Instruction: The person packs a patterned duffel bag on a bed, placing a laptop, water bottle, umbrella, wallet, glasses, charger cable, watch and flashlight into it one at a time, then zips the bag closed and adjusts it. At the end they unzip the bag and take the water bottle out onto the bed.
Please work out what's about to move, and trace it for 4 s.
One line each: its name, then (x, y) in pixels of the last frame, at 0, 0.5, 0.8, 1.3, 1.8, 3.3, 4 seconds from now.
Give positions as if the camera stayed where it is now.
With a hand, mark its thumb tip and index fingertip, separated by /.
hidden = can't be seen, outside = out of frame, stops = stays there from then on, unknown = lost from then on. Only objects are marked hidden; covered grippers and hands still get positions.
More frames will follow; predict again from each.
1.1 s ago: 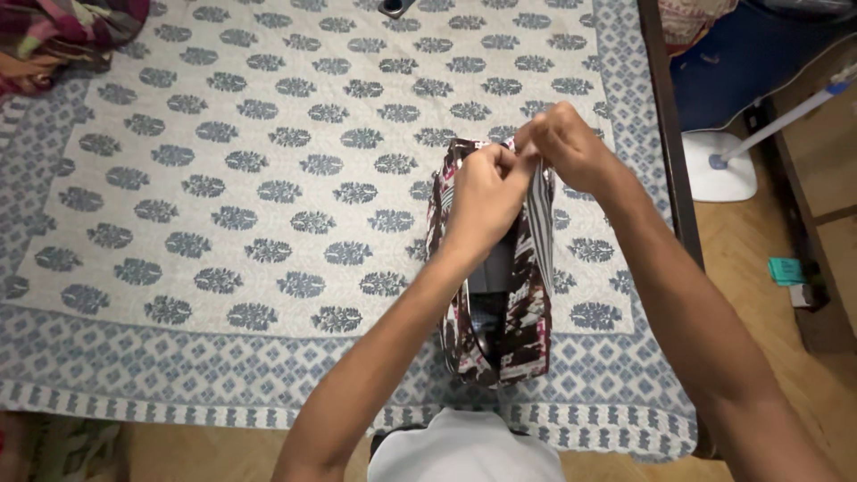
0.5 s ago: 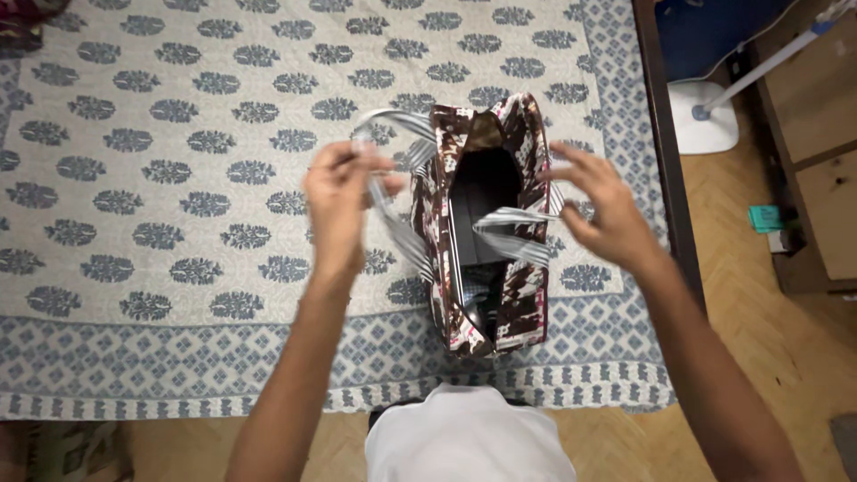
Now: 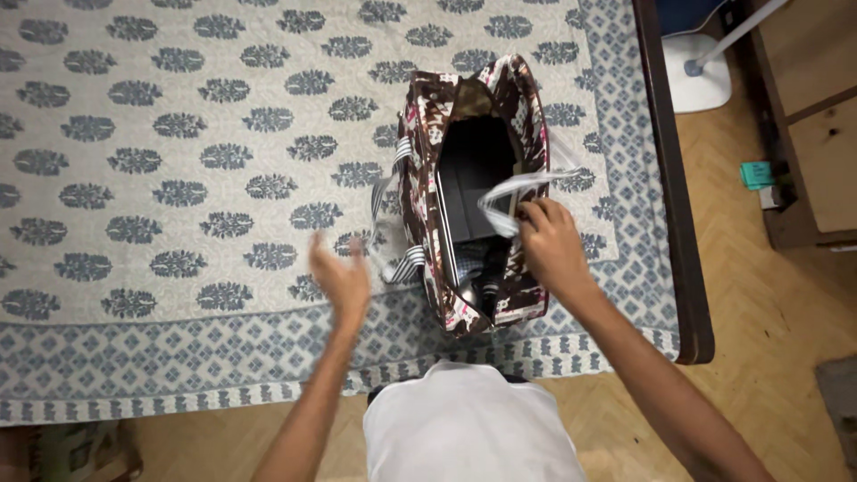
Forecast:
steel water bottle with yellow cap: hidden hidden (467, 297) (478, 289) (489, 281) (240, 229) (90, 214)
left hand: (355, 235)/(314, 229) (460, 319)/(462, 303) (460, 320)/(448, 295) (440, 328)/(398, 291) (456, 317)/(422, 278) (299, 307)/(271, 284) (129, 268)/(120, 270)
right hand: (526, 235)/(525, 222) (618, 263)/(628, 256) (504, 288)/(494, 274) (464, 318)/(431, 288) (498, 302)/(482, 258) (236, 194)/(240, 134) (123, 243)/(147, 191)

